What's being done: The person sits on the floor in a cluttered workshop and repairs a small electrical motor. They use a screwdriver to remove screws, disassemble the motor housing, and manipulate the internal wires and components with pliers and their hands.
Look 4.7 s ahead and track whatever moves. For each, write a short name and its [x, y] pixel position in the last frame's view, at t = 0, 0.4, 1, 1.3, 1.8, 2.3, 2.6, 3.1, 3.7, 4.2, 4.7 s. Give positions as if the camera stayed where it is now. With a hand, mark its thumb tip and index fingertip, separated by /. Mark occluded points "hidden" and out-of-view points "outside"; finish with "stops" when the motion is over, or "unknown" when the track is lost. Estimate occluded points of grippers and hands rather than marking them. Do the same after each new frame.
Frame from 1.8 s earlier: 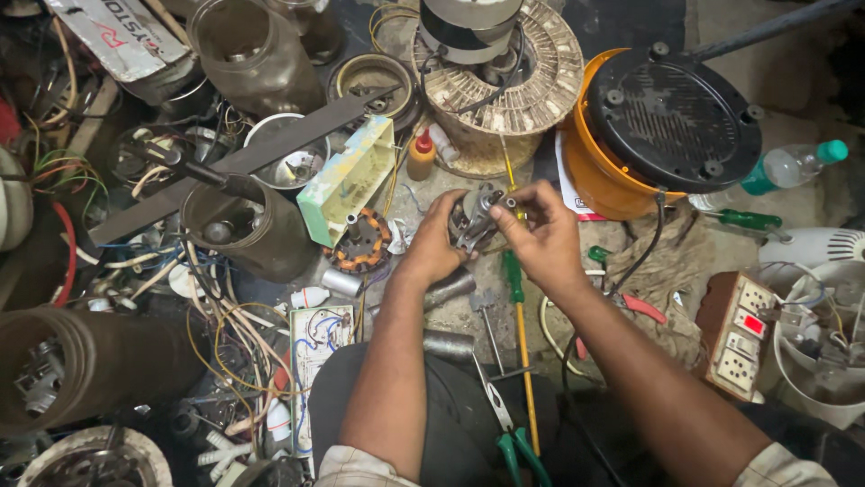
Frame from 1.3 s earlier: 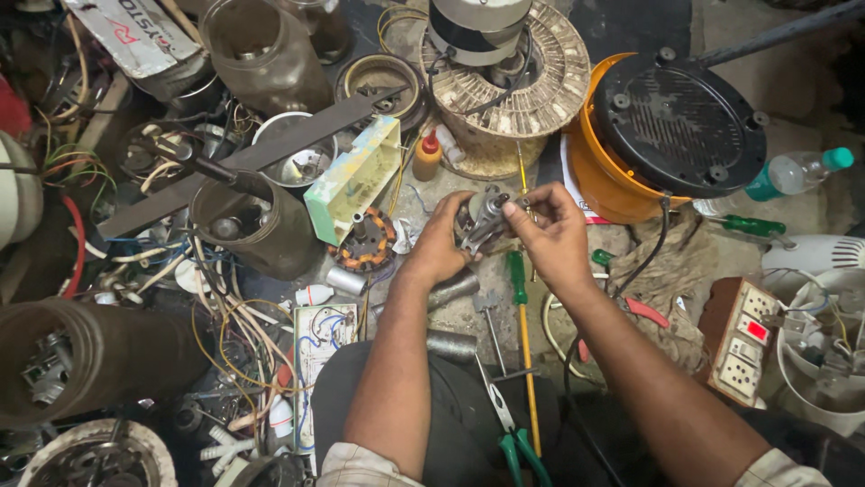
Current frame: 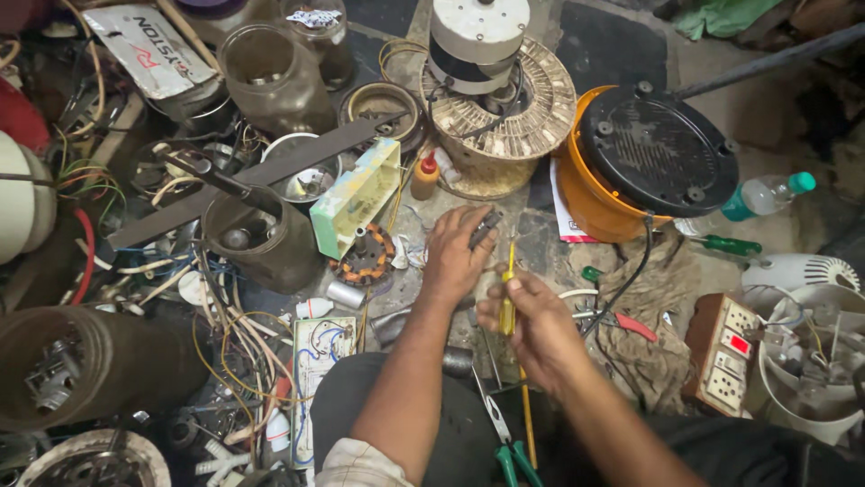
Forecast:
small yellow screwdriver: [508, 295] [471, 286] [462, 275] [466, 271] [472, 237] [478, 205] [481, 186] [413, 199] [470, 257] [503, 195] [418, 165]
metal tubular socket spanner: [484, 227] [479, 225] [479, 223] [475, 224] [477, 231] [478, 228] [486, 228] [474, 224] [461, 220] [461, 219] [476, 230]
left hand: [496, 234]/[487, 205] [491, 228]/[485, 199] [489, 231]/[483, 201] [485, 227]/[480, 197] [479, 241]/[485, 209] [486, 233]/[481, 213] [489, 241]/[489, 219] [498, 243]/[485, 213] [470, 218]/[468, 199] [470, 217]/[467, 205] [485, 233]/[482, 217]
right hand: [513, 281]/[499, 272] [477, 267]/[463, 268] [472, 256]/[461, 254] [467, 253]/[471, 241] [516, 263]/[489, 230] [507, 210]/[489, 200] [493, 181]/[476, 153] [414, 215]/[411, 187] [472, 306]/[461, 287] [527, 193]/[530, 179] [413, 172]/[424, 152]

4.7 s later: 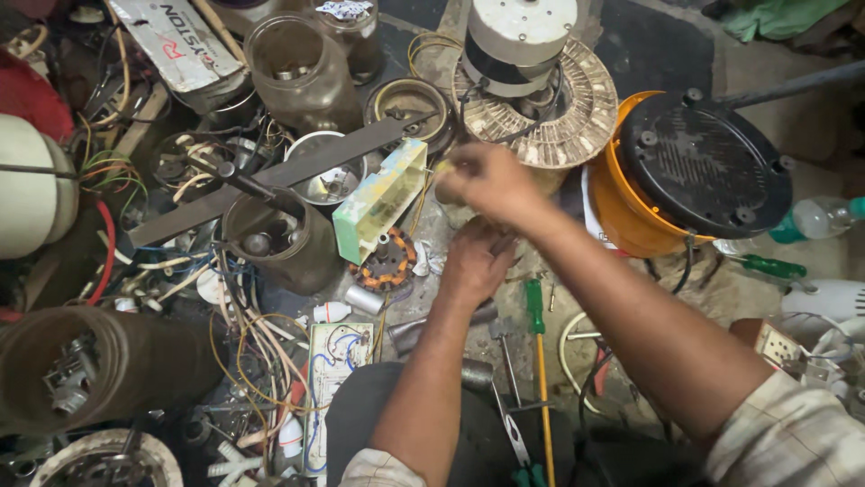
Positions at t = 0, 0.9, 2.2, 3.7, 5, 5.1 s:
small yellow screwdriver: [447, 170] [544, 240] [510, 274] [507, 283] [575, 352] [575, 352]
left hand: [512, 245]/[509, 227] [506, 231]/[502, 210] stops
right hand: [442, 179]/[453, 156] [571, 260]/[572, 240] [502, 325]/[504, 311] [513, 336]/[495, 308] [496, 233]/[511, 223] [497, 245]/[503, 228]

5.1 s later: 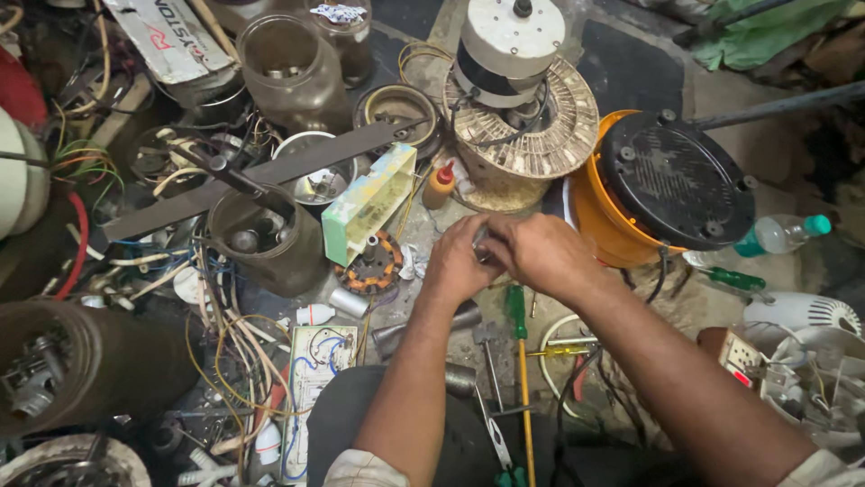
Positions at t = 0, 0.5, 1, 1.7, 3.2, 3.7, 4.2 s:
small motor body (stator with wires): [484, 249] [485, 249] [485, 252] [484, 253] [485, 252] [484, 253] [505, 256]
metal tubular socket spanner: [484, 243] [484, 243] [484, 248] [484, 250] [486, 251] [485, 252] [513, 264]
left hand: [504, 259]/[491, 218] [505, 264]/[492, 221] [506, 266]/[490, 220] [505, 268]/[489, 223] [506, 261]/[495, 219] [501, 264]/[496, 220] [516, 271]/[507, 226]
right hand: [485, 246]/[491, 231] [489, 249]/[497, 238] [500, 260]/[486, 243] [489, 258]/[486, 237] [506, 255]/[484, 250] [489, 253]/[499, 245] [511, 266]/[525, 275]

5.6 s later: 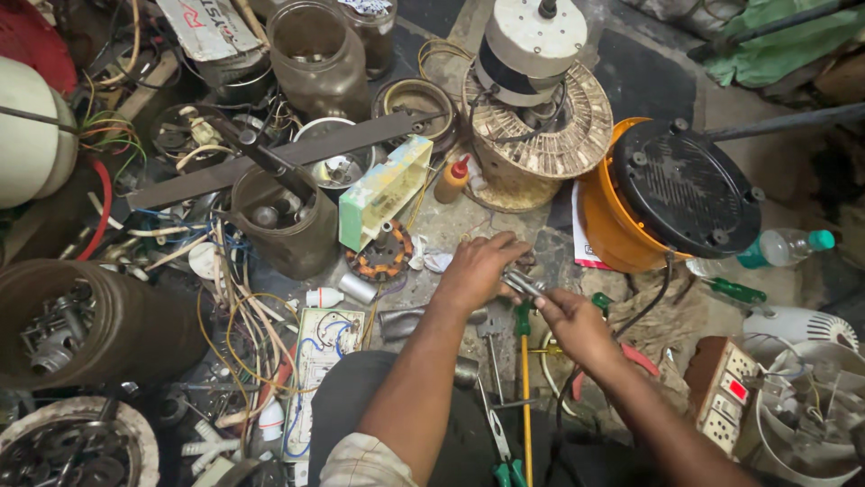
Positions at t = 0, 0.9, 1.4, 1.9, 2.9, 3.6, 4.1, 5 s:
small motor body (stator with wires): [507, 266] [505, 271] [505, 271] [503, 269] [502, 267] [503, 267] [514, 267] [534, 268]
metal tubular socket spanner: [524, 285] [519, 288] [521, 290] [533, 293] [531, 289] [557, 296] [537, 295] [576, 293]
left hand: [513, 302]/[528, 243] [499, 298]/[522, 245] [499, 302]/[516, 244] [503, 301]/[514, 241] [504, 300]/[509, 240] [506, 301]/[511, 240] [518, 289]/[519, 244] [517, 286]/[532, 243]
right hand: [538, 299]/[536, 300] [536, 295]/[538, 288] [542, 293]/[546, 293] [537, 298]/[548, 287] [543, 297]/[541, 286] [543, 289]/[545, 291] [528, 283]/[530, 282] [559, 283]/[560, 279]

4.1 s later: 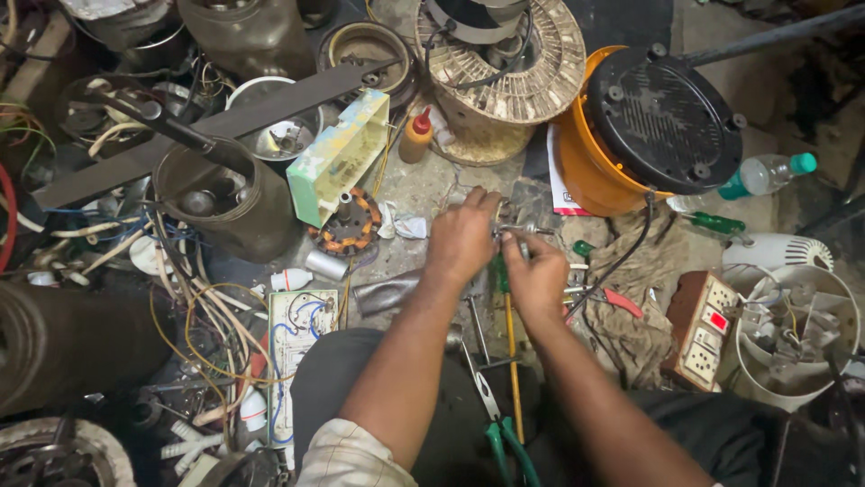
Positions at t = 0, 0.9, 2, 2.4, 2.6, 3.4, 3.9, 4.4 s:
small motor body (stator with wires): [492, 221] [513, 218] [514, 219] [515, 219] [517, 219] [518, 221] [569, 204] [631, 279]
motor rotor with end bracket: hidden [542, 216] [545, 218] [545, 218] [546, 216] [540, 227] [612, 214] [696, 318]
metal tubular socket spanner: [519, 246] [559, 239] [574, 243] [591, 267] [558, 269] hidden hidden hidden
left hand: [498, 242]/[495, 195] [497, 239]/[508, 192] [497, 240]/[506, 195] [501, 241]/[507, 195] [502, 242]/[509, 196] [494, 236]/[522, 194] [508, 292]/[505, 275] [646, 303]/[614, 239]
right hand: [508, 236]/[510, 234] [541, 231]/[541, 226] [557, 231]/[562, 228] [573, 262]/[576, 258] [543, 272]/[555, 265] [535, 196]/[514, 220] [611, 218]/[589, 205] [657, 336]/[660, 268]

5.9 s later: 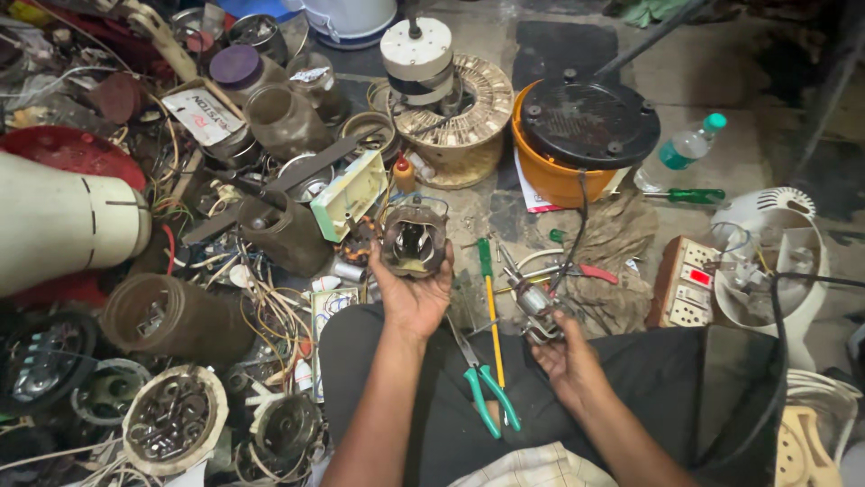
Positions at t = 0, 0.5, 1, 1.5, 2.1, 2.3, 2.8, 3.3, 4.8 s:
small motor body (stator with wires): [414, 239] [412, 249] [430, 251] [431, 251] [434, 251] [437, 249] [440, 249] [444, 249] [476, 256]
motor rotor with end bracket: [535, 302] [538, 300] [540, 300] [538, 301] [541, 300] [544, 282] [535, 263] [530, 261] hidden
left hand: [371, 242]/[423, 229] [379, 247]/[414, 241] [401, 243]/[430, 242] [407, 244]/[430, 243] [425, 250]/[435, 245] [437, 257]/[427, 244] [453, 261]/[434, 242] [459, 265]/[441, 243] [445, 240]/[443, 234]
right hand: [561, 316]/[549, 317] [561, 317]/[549, 319] [563, 317]/[549, 319] [563, 319]/[549, 321] [562, 319]/[554, 320] [558, 296]/[551, 297] [551, 264]/[545, 268] [541, 273]/[567, 264] [488, 246]/[488, 244]

